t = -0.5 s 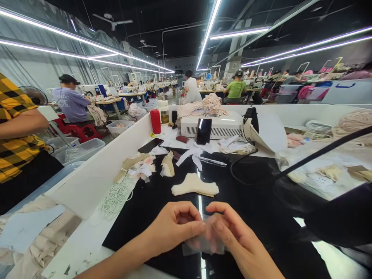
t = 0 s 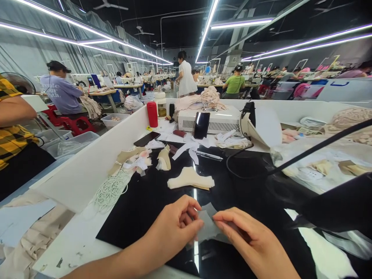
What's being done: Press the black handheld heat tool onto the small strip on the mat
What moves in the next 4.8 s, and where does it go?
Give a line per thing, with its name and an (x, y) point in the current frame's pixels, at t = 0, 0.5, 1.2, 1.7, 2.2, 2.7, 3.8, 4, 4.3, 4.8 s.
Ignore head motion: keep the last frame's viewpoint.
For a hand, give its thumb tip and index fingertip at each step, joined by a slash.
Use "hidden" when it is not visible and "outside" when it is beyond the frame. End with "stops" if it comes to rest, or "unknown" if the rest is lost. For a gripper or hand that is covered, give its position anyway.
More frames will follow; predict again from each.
translucent gray fabric piece: (208, 223) (204, 225) (202, 226) (203, 226) (205, 221) (205, 219) (221, 241) (223, 245) stops
black handheld heat tool: (343, 205) (343, 205) (343, 205) (343, 205) (343, 205) (343, 205) (341, 195) (341, 194) (301, 182) (285, 182)
left hand: (202, 224)/(200, 216) (194, 222)/(193, 228) (194, 224)/(192, 232) (194, 221)/(192, 230) (208, 237)/(210, 231) (213, 242)/(209, 230) (222, 265)/(211, 245) stops
right hand: (217, 223)/(212, 226) (214, 228)/(207, 224) (212, 227)/(206, 229) (211, 227)/(208, 231) (212, 226)/(210, 233) (214, 226)/(210, 233) unknown

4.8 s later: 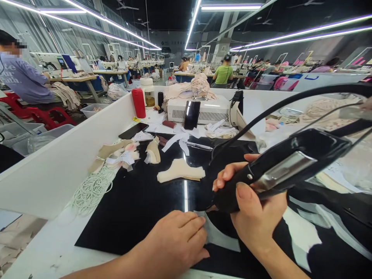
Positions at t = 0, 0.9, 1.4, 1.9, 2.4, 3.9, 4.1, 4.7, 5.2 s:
translucent gray fabric piece: (214, 234) (213, 233) (213, 233) (211, 230) (214, 231) (225, 233) stops
black handheld heat tool: (279, 170) (265, 171) (258, 168) (333, 189) (345, 202) (337, 199) (334, 200) (331, 200) (342, 203)
left hand: (213, 253)/(204, 234) (211, 251)/(204, 232) (213, 255)/(202, 235) (211, 255)/(207, 234) (211, 251)/(208, 235) (231, 272)/(233, 242) stops
right hand: (238, 180)/(247, 160) (228, 176)/(237, 161) (221, 175)/(230, 160) (287, 198)/(288, 173) (305, 216)/(307, 188) (304, 210)/(309, 184) (301, 211)/(307, 185) (302, 208)/(306, 186) (314, 219)/(314, 190)

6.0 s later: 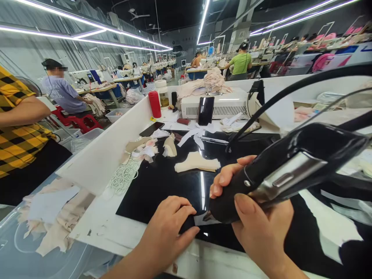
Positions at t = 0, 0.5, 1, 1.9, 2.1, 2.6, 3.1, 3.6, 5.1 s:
translucent gray fabric piece: (206, 220) (205, 221) (203, 222) (222, 216) (221, 216) (220, 219) (211, 220) (214, 218) (211, 220)
black handheld heat tool: (282, 172) (255, 173) (258, 181) (287, 157) (281, 159) (282, 167) (275, 175) (277, 172) (312, 177)
left hand: (191, 227)/(196, 217) (187, 215)/(195, 213) (186, 215)/(195, 213) (212, 233)/(223, 206) (211, 238)/(223, 208) (209, 241)/(224, 205) (208, 243)/(229, 196) (208, 241)/(223, 207) (223, 248)/(221, 203)
right hand: (235, 190)/(242, 166) (214, 185)/(223, 169) (218, 194)/(226, 174) (245, 169)/(256, 154) (240, 171)/(250, 155) (241, 177)/(248, 160) (233, 184)/(240, 167) (241, 185)/(247, 163) (260, 187)/(267, 166)

